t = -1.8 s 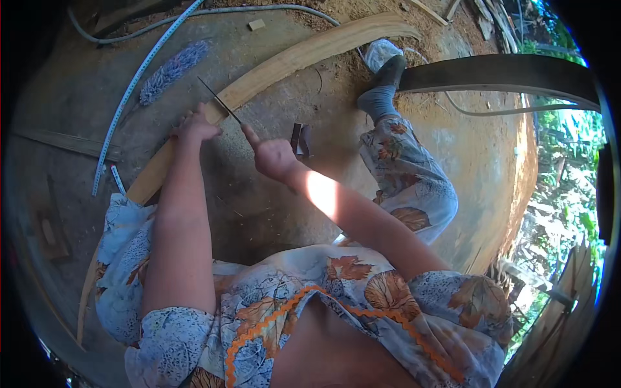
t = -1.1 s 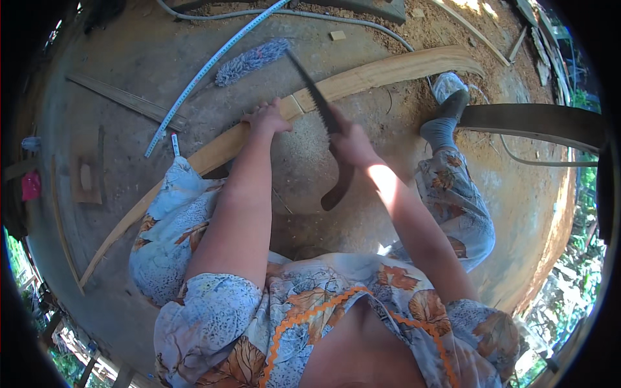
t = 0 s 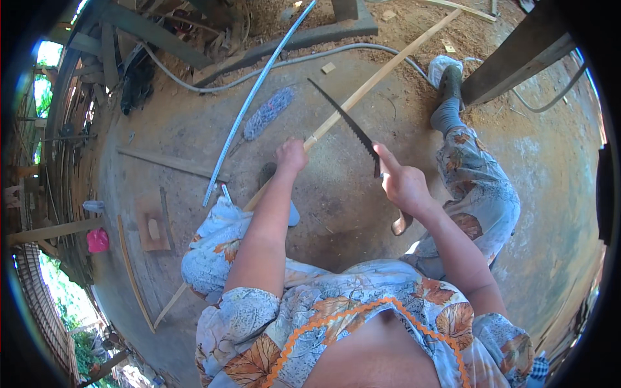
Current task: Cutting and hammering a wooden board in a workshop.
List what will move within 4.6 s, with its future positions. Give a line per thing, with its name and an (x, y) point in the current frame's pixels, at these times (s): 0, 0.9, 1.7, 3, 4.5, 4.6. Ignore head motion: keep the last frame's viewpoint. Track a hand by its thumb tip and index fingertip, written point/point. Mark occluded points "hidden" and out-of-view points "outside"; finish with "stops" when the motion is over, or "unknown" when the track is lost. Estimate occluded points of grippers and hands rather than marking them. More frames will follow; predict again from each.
long wooden board: (310, 143) (307, 139) (321, 150) (318, 141) stops
hand saw with curved wooden handle: (374, 153) (355, 170) (367, 140) (354, 173) (368, 114) (376, 111)
left hand: (301, 153)/(301, 147) (301, 150)/(299, 145) (319, 165)/(310, 144) (319, 161)/(305, 141) (325, 160)/(313, 135) (326, 159)/(313, 134)
right hand: (389, 178)/(380, 143) (380, 198)/(362, 168) (383, 159)/(371, 119) (376, 197)/(358, 169) (367, 122)/(361, 104) (378, 124)/(371, 106)

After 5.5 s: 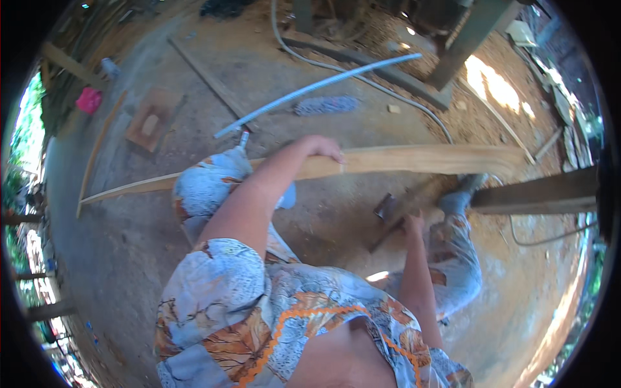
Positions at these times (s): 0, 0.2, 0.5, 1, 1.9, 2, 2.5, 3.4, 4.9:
long wooden board: (330, 165) (341, 158) (343, 153) (338, 152) (340, 152) (339, 152) (340, 150) (353, 152) (360, 152)
hand saw with curved wooden handle: (408, 206) (404, 201) (404, 201) (405, 203) (398, 208) (400, 207) (467, 221) (375, 196) (374, 192)
left hand: (346, 165)/(340, 160) (344, 158)/(340, 151) (336, 166)/(338, 142) (327, 170)/(331, 140) (330, 170)/(331, 142) (331, 169)/(330, 142) (330, 165)/(332, 144) (342, 162)/(342, 146) (342, 162)/(341, 146)
right hand: (406, 216)/(416, 211) (400, 208)/(411, 199) (388, 217)/(395, 203) (392, 213)/(398, 202) (372, 229)/(388, 206) (377, 228)/(394, 206) (455, 236)/(469, 235) (378, 208)/(383, 184) (373, 217)/(374, 187)

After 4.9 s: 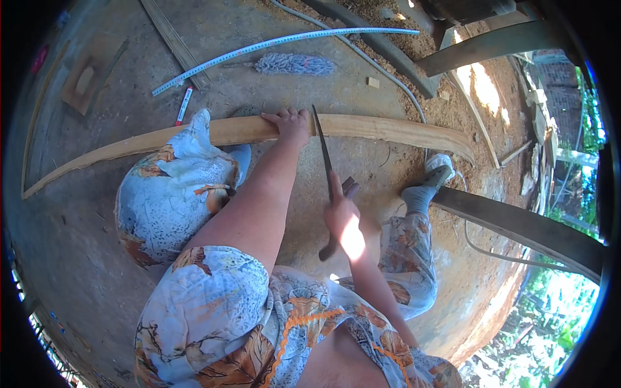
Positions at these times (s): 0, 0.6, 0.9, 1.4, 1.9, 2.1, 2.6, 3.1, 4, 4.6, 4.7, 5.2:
hand saw with curved wooden handle: (330, 177) (320, 155) (325, 195) (324, 188) (321, 177) (322, 183) (322, 185) (325, 196) (319, 154) (319, 171) (325, 193) (324, 187)
right hand: (327, 204)/(330, 171) (324, 185)/(325, 153) (328, 230)/(330, 199) (326, 220)/(329, 189) (325, 210)/(328, 176) (327, 212)/(330, 178) (327, 216)/(330, 182) (325, 226)/(333, 194) (323, 188)/(326, 155) (324, 203)/(326, 171) (326, 223)/(331, 190) (324, 215)/(327, 183)

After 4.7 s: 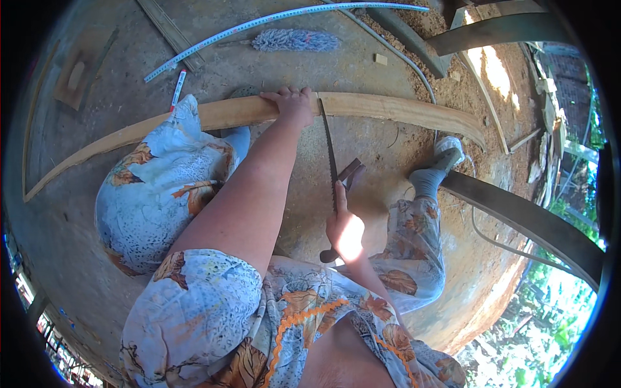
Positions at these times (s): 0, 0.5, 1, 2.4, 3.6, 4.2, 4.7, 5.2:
hand saw with curved wooden handle: (335, 178) (333, 171) (329, 152) (329, 134) (332, 132) (331, 147) (329, 145) (339, 145)
right hand: (334, 210)/(341, 176) (333, 201)/(337, 167) (332, 189)/(337, 154) (330, 172)/(336, 137) (332, 167)/(340, 132) (332, 183)/(339, 147) (333, 185)/(338, 150) (342, 164)/(349, 132)

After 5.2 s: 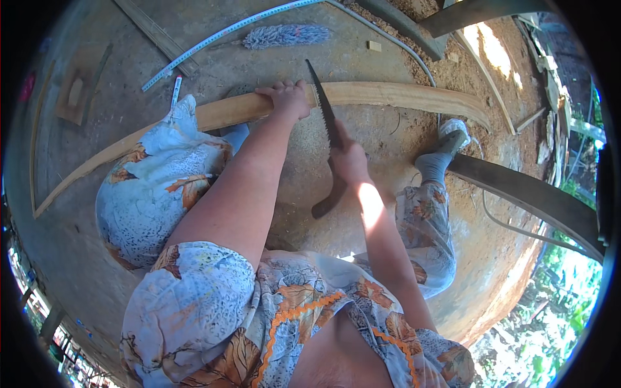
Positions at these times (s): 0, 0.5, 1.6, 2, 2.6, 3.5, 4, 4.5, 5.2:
long wooden board: (312, 95) (306, 95) (306, 93) (305, 92) (300, 87) (299, 88) (297, 88) (301, 89) (310, 90)
hand saw with curved wooden handle: (333, 134) (379, 160) (346, 168) (337, 154) (347, 147) (324, 152) (325, 167) (326, 159) (322, 114)
left hand: (297, 109)/(293, 86) (293, 110)/(292, 85) (294, 102)/(296, 90) (296, 104)/(294, 86) (291, 111)/(290, 74) (282, 102)/(287, 78) (284, 102)/(285, 79) (287, 102)/(286, 79) (296, 104)/(295, 80)
right hand: (338, 152)/(341, 120) (378, 193)/(389, 163) (356, 205)/(356, 172) (343, 197)/(348, 157) (350, 178)/(354, 143) (327, 187)/(332, 150) (328, 198)/(333, 162) (328, 190)/(333, 155) (325, 150)/(330, 116)

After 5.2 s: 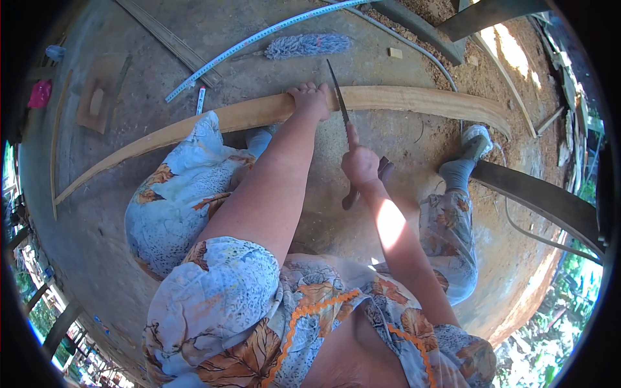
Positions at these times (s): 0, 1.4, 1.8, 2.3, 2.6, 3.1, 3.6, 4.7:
long wooden board: (334, 99) (335, 99) (322, 97) (321, 98) (327, 98) (326, 104) stops
hand saw with curved wooden handle: (347, 124) (348, 130) (349, 173) (347, 174) (348, 132) (392, 166) (369, 164) (370, 163)
left hand: (321, 113)/(318, 89) (318, 109)/(320, 84) (308, 111)/(309, 88) (309, 112)/(309, 89) (314, 112)/(314, 87) (314, 120)/(314, 107) (315, 104)/(315, 98) (317, 108)/(316, 105)
right hand: (351, 160)/(355, 126) (350, 164)/(354, 131) (351, 204)/(354, 169) (351, 209)/(355, 175) (354, 155)/(356, 123) (397, 204)/(403, 170) (373, 201)/(378, 167) (377, 200)/(381, 165)

